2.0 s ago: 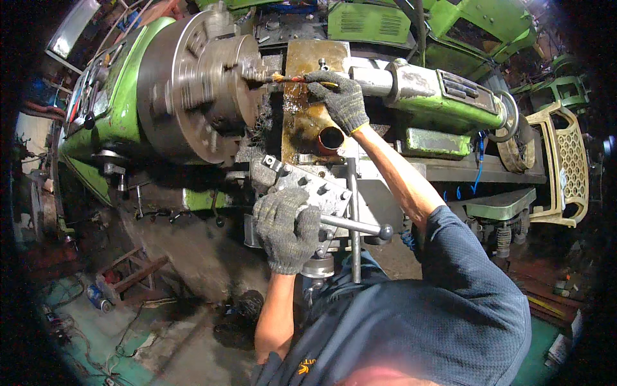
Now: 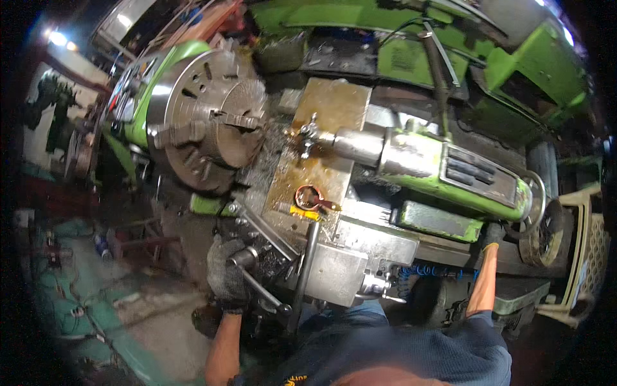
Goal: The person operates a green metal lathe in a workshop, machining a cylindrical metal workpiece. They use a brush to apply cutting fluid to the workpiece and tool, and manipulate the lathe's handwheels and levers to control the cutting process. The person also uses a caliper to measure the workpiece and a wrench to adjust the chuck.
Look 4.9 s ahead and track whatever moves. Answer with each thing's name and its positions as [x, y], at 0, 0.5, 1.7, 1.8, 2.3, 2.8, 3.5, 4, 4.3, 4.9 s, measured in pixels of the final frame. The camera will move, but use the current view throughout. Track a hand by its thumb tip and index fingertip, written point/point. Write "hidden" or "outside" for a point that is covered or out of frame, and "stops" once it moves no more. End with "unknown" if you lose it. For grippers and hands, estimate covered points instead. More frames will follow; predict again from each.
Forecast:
green lathe tailstock: [451, 178] [469, 181] [463, 177] [464, 176] [447, 165] [444, 146] [442, 172] stops
bent metal spindle control lever: [212, 218] [212, 218] [212, 218] [212, 218] hidden hidden hidden hidden hidden [232, 213]
left hand: [238, 259]/[234, 246] [250, 272]/[246, 256] [246, 272]/[247, 258] [248, 273]/[248, 259] [248, 267]/[246, 256] [252, 260]/[244, 244] [249, 324]/[252, 325] [239, 299]/[242, 300] [225, 258]/[229, 259] [227, 219]/[237, 223]
right hand: [486, 220]/[489, 220] [487, 227]/[488, 230] [481, 232]/[481, 234] [481, 231]/[480, 233] [477, 222]/[477, 222] [473, 223]/[475, 221] [289, 273]/[305, 271] [280, 275]/[300, 280] [304, 273]/[319, 277] [328, 270]/[337, 289]

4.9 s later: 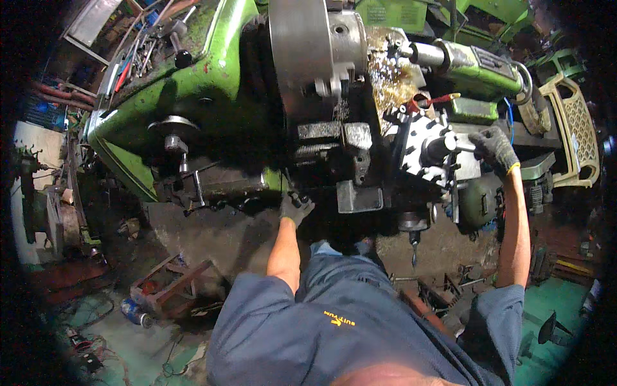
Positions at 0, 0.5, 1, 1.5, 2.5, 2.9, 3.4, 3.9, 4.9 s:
bent metal spindle control lever: [288, 183] [282, 178] [279, 178] [278, 182] [275, 184] [279, 184] [280, 177] stops
left hand: [287, 192]/[298, 192] [286, 189]/[284, 195] [282, 184]/[281, 189] [277, 196]/[275, 193] [261, 203]/[268, 200] [284, 199]/[287, 200] [280, 185]/[280, 191] stops
right hand: [471, 138]/[478, 153] [470, 134]/[478, 154] [469, 134]/[473, 151] [466, 129]/[470, 145] [461, 143]/[461, 148] stops

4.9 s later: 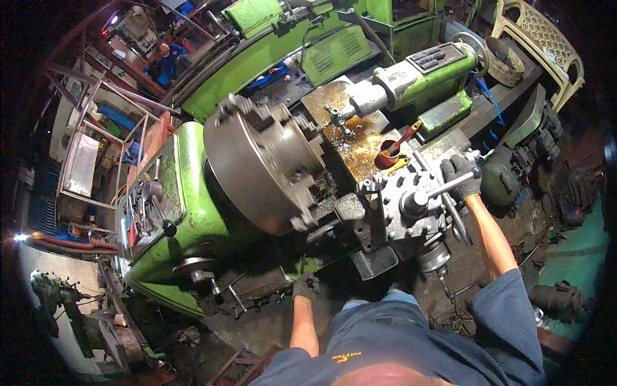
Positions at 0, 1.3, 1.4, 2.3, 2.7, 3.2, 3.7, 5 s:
bent metal spindle control lever: [302, 265] [303, 265] [303, 267] [308, 270] [318, 279] stops
left hand: [308, 272]/[309, 277] [308, 273]/[309, 277] [309, 273]/[310, 277] [320, 283]/[320, 287] [336, 288]/[338, 290] [331, 290]/[329, 292] [360, 251]/[354, 246] [410, 171]/[402, 172]

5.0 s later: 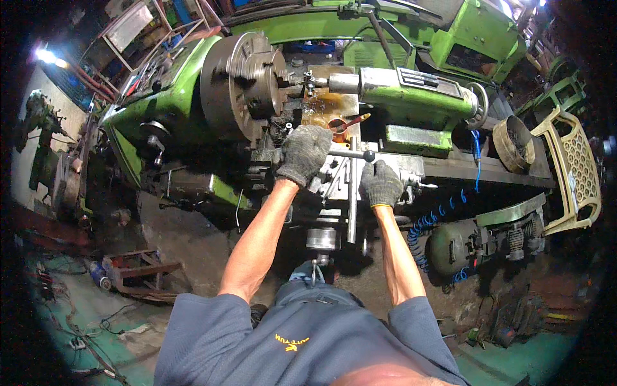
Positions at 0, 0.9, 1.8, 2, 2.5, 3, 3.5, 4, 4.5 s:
left hand: [329, 137]/[325, 137] [326, 136]/[323, 140] [325, 141]/[324, 142] [325, 142]/[325, 142] [245, 189]/[244, 185] [247, 235]/[244, 225] [247, 237]/[246, 234] [245, 239]/[245, 233] [246, 243]/[245, 235]
right hand: [370, 164]/[377, 172] [370, 165]/[376, 173] [372, 165]/[377, 173] [372, 166]/[377, 173] [376, 169]/[382, 177] [383, 179]/[386, 181] [380, 174]/[386, 180] [378, 170]/[386, 179] [376, 169]/[383, 177]

